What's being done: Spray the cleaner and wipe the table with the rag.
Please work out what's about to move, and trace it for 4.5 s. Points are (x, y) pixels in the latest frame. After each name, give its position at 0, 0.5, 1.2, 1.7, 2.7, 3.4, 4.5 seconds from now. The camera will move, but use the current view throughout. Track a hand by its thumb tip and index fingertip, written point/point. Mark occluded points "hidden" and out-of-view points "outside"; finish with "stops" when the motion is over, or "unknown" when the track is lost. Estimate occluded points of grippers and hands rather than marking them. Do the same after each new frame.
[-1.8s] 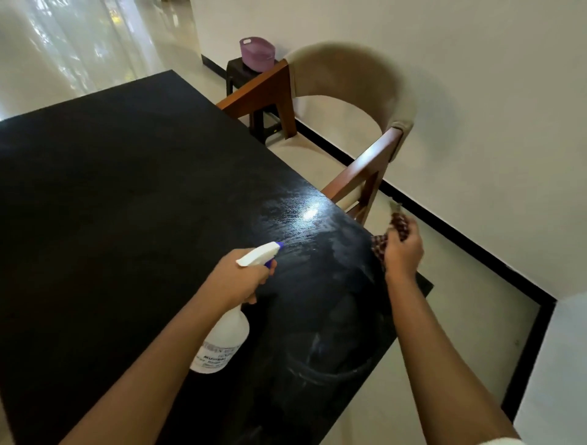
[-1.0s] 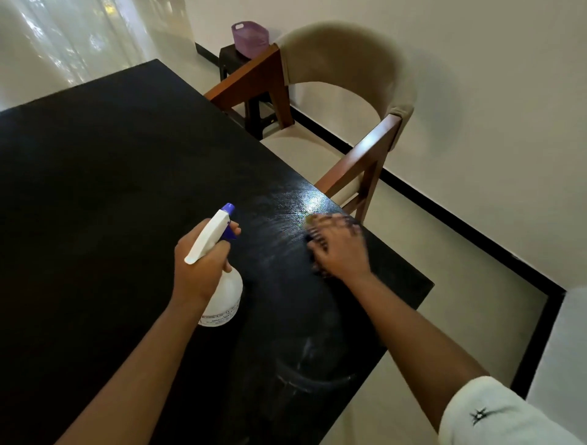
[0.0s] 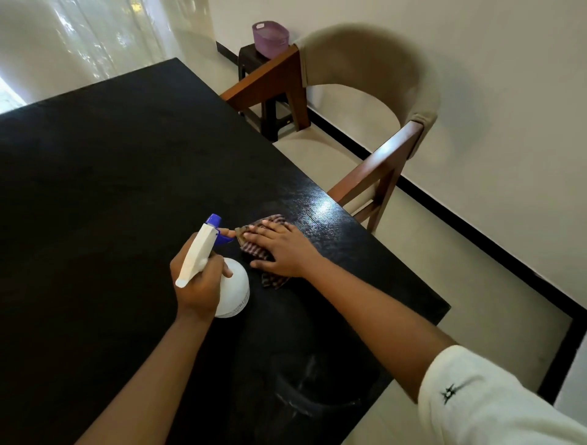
white spray bottle with blue nozzle: (230, 281) (231, 279) (231, 274) (231, 276) (234, 332) outside (302, 339)
brown checkered rag: (263, 245) (302, 205) (286, 273) (338, 257) (481, 323) (508, 344) (414, 289)
left hand: (219, 256)/(226, 234) (220, 252)/(232, 228) (220, 250)/(228, 235) (221, 249)/(219, 232) (259, 284)/(270, 253) (408, 389)/(400, 380) (289, 284)/(289, 267)
right hand: (252, 261)/(247, 230) (284, 210)/(296, 188) (275, 287)/(276, 256) (319, 265)/(331, 238) (509, 314)/(487, 303) (515, 335)/(510, 320) (410, 298)/(410, 266)

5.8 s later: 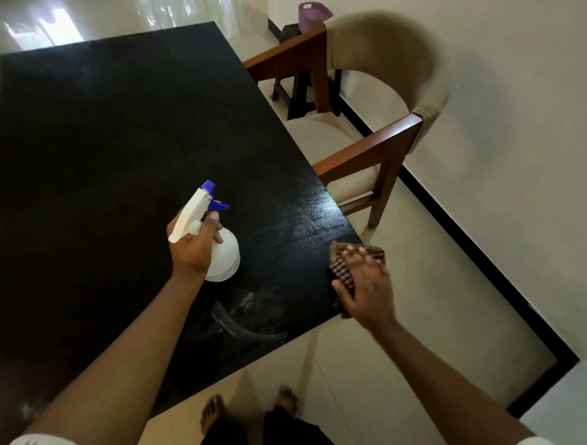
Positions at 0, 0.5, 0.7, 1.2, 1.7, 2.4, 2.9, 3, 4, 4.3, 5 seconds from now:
white spray bottle with blue nozzle: (222, 250) (213, 257) (200, 267) outside outside outside outside outside outside outside outside
brown checkered rag: (348, 271) (324, 285) (288, 300) (290, 295) (296, 299) (234, 299) (248, 291) (212, 308) (265, 299) (202, 304) (174, 341)
left hand: (212, 211)/(212, 201) (230, 236)/(228, 200) (211, 239)/(220, 209) (111, 401)/(134, 350) (159, 418)/(170, 394) outside/(137, 442) outside/(125, 427) outside/(119, 432) outside/(115, 425) outside/(100, 436) outside
right hand: (334, 279)/(345, 253) (317, 296)/(322, 262) (275, 314)/(280, 273) (280, 308)/(286, 271) (288, 311)/(290, 272) (222, 309)/(233, 272) (238, 301)/(245, 264) (204, 319)/(207, 282) (255, 310)/(262, 275) (185, 316)/(197, 275) (157, 366)/(169, 320)

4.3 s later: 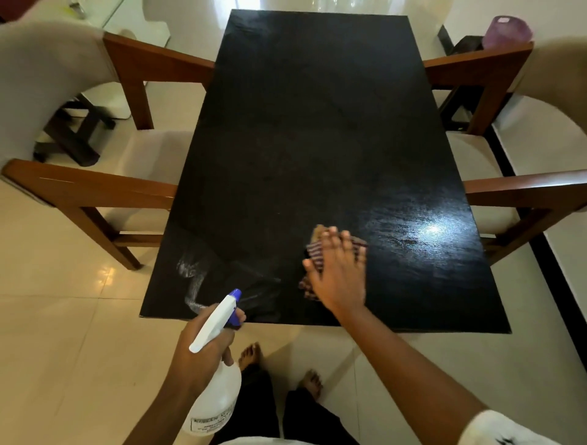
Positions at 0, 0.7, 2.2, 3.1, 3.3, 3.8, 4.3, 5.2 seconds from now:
white spray bottle with blue nozzle: (220, 382) (174, 379) (98, 388) (85, 407) (76, 408) (69, 359) (53, 352) (75, 325)
brown checkered rag: (323, 257) (292, 275) (235, 276) (252, 274) (255, 275) (180, 283) (157, 271) (187, 243)
left hand: (231, 334)/(234, 310) (193, 338)/(185, 315) (129, 340)/(135, 315) (127, 344)/(129, 336) (114, 348)/(116, 344) (81, 315)/(92, 297) (67, 310)/(82, 287) (84, 284)/(102, 269)
right hand: (308, 259)/(326, 231) (276, 286)/(292, 256) (222, 283)/(233, 254) (237, 280)/(259, 245) (237, 286)/(258, 252) (162, 300)/(173, 263) (133, 288)/(151, 258) (172, 255)/(185, 225)

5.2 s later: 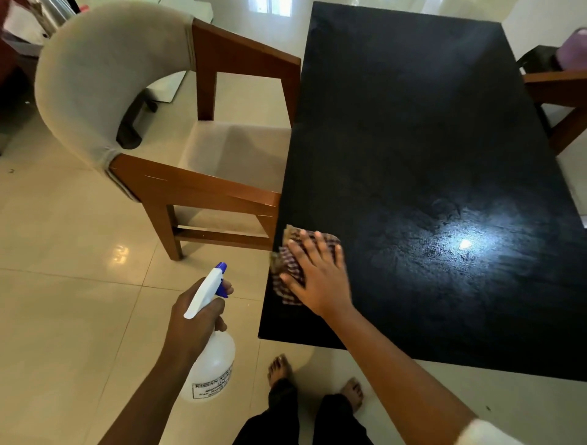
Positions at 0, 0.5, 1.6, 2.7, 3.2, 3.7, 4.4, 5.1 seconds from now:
white spray bottle with blue nozzle: (215, 350) (214, 374) (442, 381) (405, 380) (416, 356) (415, 313) (455, 276) (436, 175)
brown checkered rag: (298, 261) (267, 297) (586, 340) (437, 243) (383, 238) (423, 234) outside (432, 109)
left hand: (220, 305)/(230, 288) (213, 330)/(226, 307) (454, 336)/(454, 315) (392, 328)/(403, 304) (413, 303)/(418, 285) (423, 270)/(419, 245) (455, 234)/(469, 209) (429, 142)/(411, 130)
right hand: (285, 273)/(294, 241) (247, 321)/(252, 282) (575, 342)/(584, 324) (427, 258)/(434, 228) (377, 255)/(372, 225) (410, 251)/(416, 222) (586, 281)/outside (425, 117)/(429, 98)

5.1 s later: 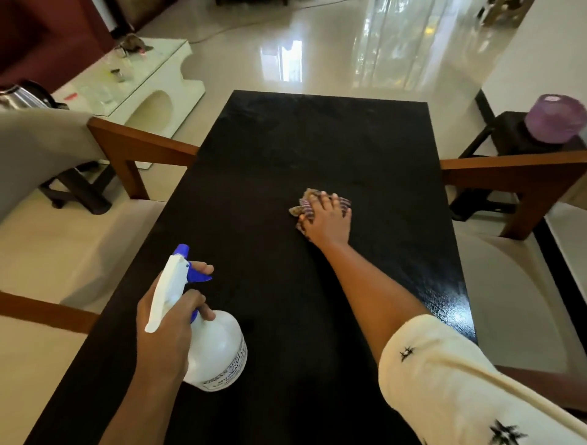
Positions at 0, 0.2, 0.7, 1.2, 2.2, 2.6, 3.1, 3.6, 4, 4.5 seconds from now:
white spray bottle with blue nozzle: (211, 338) (204, 357) outside outside outside outside outside outside outside outside
brown checkered rag: (315, 207) (347, 226) (449, 428) outside outside outside outside outside outside (560, 69)
left hand: (200, 294)/(192, 270) (193, 304)/(172, 272) outside outside outside outside outside outside outside (585, 77)/(579, 77)
right hand: (303, 217)/(313, 195) (334, 234)/(347, 213) outside/(444, 409) outside outside outside outside outside outside (553, 68)/(550, 63)

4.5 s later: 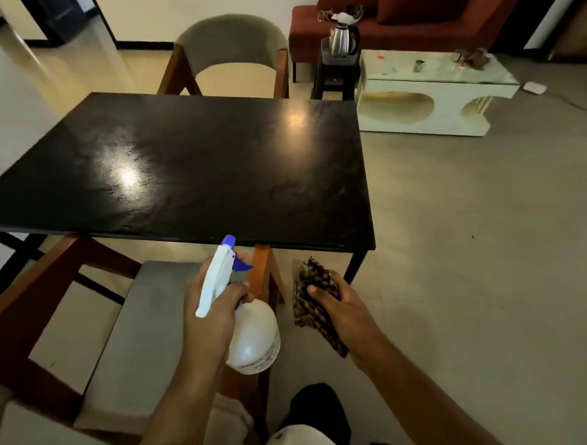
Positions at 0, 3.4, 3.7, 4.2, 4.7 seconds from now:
white spray bottle with blue nozzle: (249, 327) (466, 173) (449, 155) (433, 127) (474, 160)
brown checkered rag: (315, 301) (347, 122) (346, 165) (332, 112) (356, 200)
left hand: (246, 282)/(241, 269) (443, 173)/(435, 168) (428, 153)/(422, 155) (416, 131)/(412, 122) (460, 163)/(448, 164)
right hand: (306, 283)/(308, 272) (353, 128)/(339, 123) (358, 170)/(341, 170) (337, 122)/(326, 112) (372, 206)/(355, 207)

